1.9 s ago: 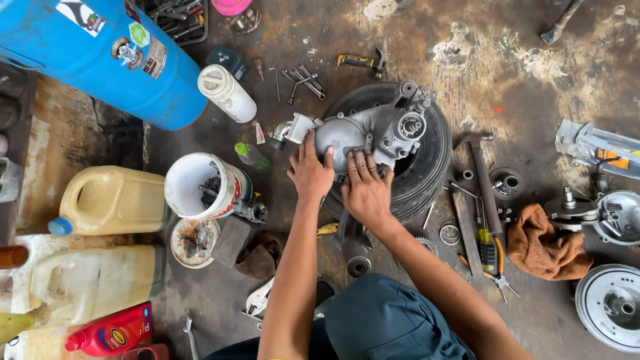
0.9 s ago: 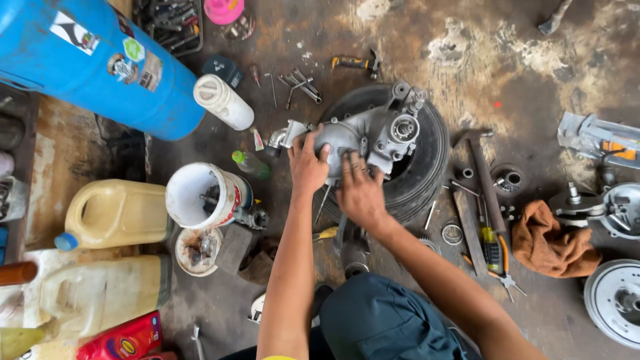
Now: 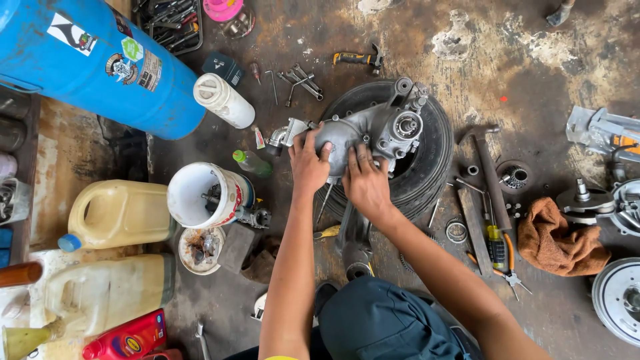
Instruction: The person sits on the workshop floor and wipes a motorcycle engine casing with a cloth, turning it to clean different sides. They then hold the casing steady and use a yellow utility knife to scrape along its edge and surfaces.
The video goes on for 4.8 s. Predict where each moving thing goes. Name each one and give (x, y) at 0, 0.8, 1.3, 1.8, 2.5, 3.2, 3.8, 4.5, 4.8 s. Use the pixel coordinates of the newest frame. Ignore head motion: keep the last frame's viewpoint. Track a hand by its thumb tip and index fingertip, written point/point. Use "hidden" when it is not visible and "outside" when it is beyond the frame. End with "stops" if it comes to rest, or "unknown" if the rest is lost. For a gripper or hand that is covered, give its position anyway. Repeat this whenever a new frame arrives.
small dark grey cloth: hidden hidden hidden hidden (387, 182) (407, 172) (359, 143) (360, 144) (363, 149)
right hand: (347, 165)/(350, 143) (347, 162)/(351, 138) (338, 145)/(348, 130) (340, 140)/(341, 129) (377, 182)/(378, 177) (405, 171)/(407, 163) (360, 148)/(356, 139) (360, 152)/(360, 143) (360, 152)/(361, 144)

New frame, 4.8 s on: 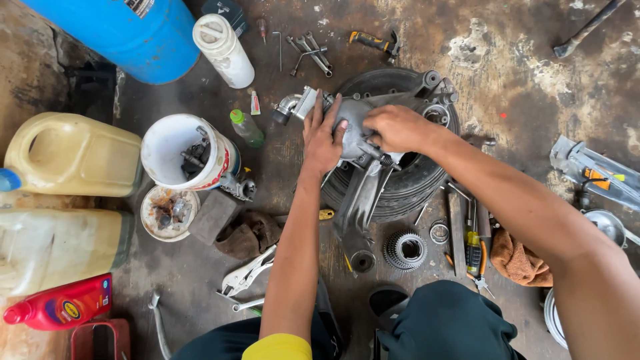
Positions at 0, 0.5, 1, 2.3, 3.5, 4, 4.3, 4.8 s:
silver motorcycle engine casing: (378, 130) (381, 129) (378, 131) (382, 128) (394, 131) (391, 130) (394, 131) (396, 134)
small dark grey cloth: (372, 137) (387, 96) (412, 143) (433, 148) hidden hidden hidden hidden
left hand: (344, 123)/(340, 97) (350, 128)/(339, 99) (357, 130)/(338, 105) (363, 133)/(343, 100) (343, 134)/(342, 107) (334, 130)/(341, 107) (331, 131)/(344, 113) (330, 130)/(344, 115)
right hand: (368, 140)/(371, 131) (375, 104)/(381, 94) (399, 145)/(404, 136) (423, 150)/(426, 147) (369, 162)/(363, 145) (363, 171)/(360, 147) (365, 167)/(359, 145) (372, 170)/(358, 153)

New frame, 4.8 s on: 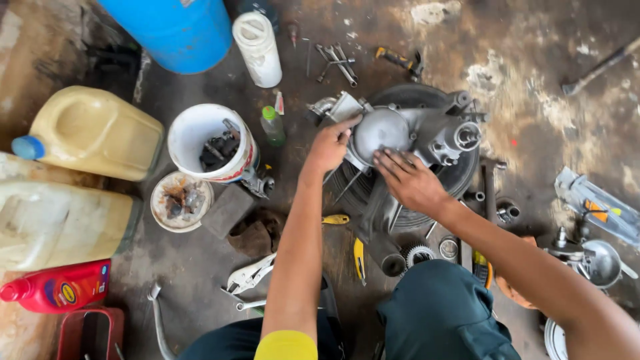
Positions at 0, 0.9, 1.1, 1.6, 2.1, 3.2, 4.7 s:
silver motorcycle engine casing: (412, 137) (415, 134) (414, 135) (415, 133) (414, 136) (409, 141) (400, 129)
small dark grey cloth: hidden hidden hidden hidden hidden (404, 162) (424, 184)
left hand: (347, 126)/(362, 113) (350, 126)/(364, 112) (351, 126)/(366, 114) (350, 127)/(367, 115) (352, 129)/(367, 118) (366, 149)/(359, 115) (356, 159)/(346, 100)
right hand: (384, 170)/(373, 151) (377, 172)/(365, 158) (378, 172)/(366, 158) (374, 163)/(365, 146) (372, 168)/(363, 152) (400, 172)/(400, 162) (409, 186)/(414, 180)

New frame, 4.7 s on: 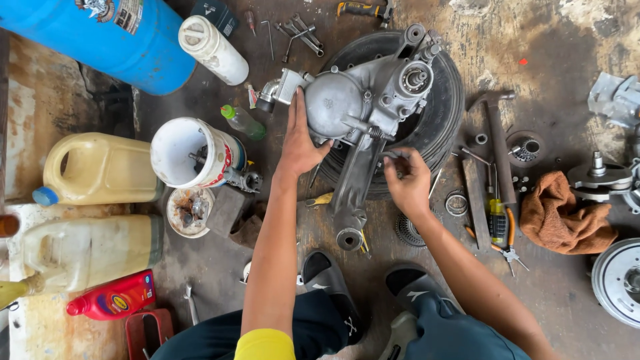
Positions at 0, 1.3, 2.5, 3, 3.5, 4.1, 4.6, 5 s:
yellow utility knife: (363, 243) (363, 243) (371, 147) (374, 147) (371, 146) (368, 143) stops
small dark grey cloth: (393, 157) hidden (368, 208) stops
right hand: (390, 159)/(394, 151) (373, 237)/(378, 221) (367, 156)/(371, 145) (370, 155)/(375, 144) (368, 155)/(374, 144) (367, 151)/(371, 140) stops

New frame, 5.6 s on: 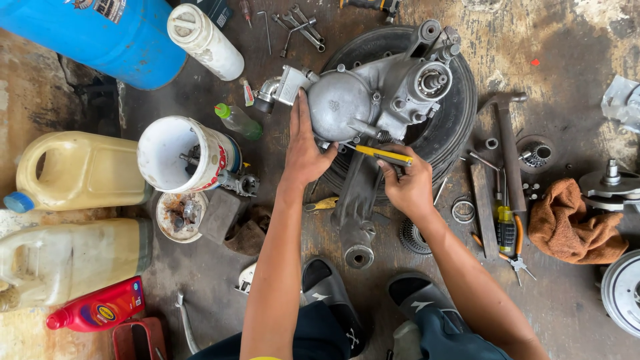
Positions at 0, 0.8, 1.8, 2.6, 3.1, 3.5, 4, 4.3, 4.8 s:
yellow utility knife: (381, 154) (382, 157) (382, 152) (374, 153) (401, 146) (427, 164) (414, 160) (406, 171) (383, 162)
right hand: (382, 161)/(386, 147) (380, 163)/(384, 152) (382, 159)/(382, 148) (377, 162)/(377, 148) (397, 162)/(400, 149) (417, 171)/(423, 158) (402, 165)/(407, 155) (393, 172)/(405, 161) (377, 160)/(378, 147)

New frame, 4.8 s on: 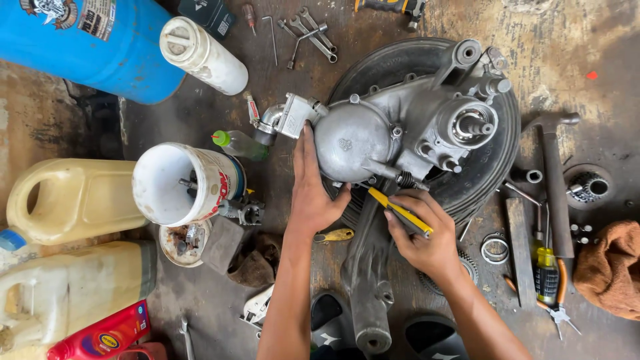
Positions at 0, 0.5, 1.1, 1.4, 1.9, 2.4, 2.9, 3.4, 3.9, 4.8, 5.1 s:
silver motorcycle engine casing: (396, 135) (396, 142) (395, 140) (396, 140) (396, 139) (397, 140) (395, 141) (398, 141) (401, 142) (398, 149) (404, 145)
yellow utility knife: (400, 212) (400, 209) (401, 213) (410, 208) (400, 208) (391, 218) (463, 221) (468, 225) (419, 236) (394, 293) (405, 297)
left hand: (349, 186)/(307, 126) (348, 187)/(308, 128) (347, 186)/(308, 127) (347, 186)/(307, 127) (347, 186)/(307, 127) (348, 186)/(308, 127) (347, 188)/(308, 129) (347, 190)/(311, 132) (317, 189)/(297, 157) (299, 124)/(288, 129) (312, 110)/(305, 122)
right hand: (393, 209)/(395, 194) (395, 210)/(394, 195) (392, 213)/(393, 200) (404, 210)/(406, 199) (392, 210)/(395, 197) (390, 214)/(390, 201) (448, 225)/(452, 216) (456, 222)/(460, 217) (412, 234)/(415, 223) (393, 308)/(371, 280) (388, 310)/(374, 287)

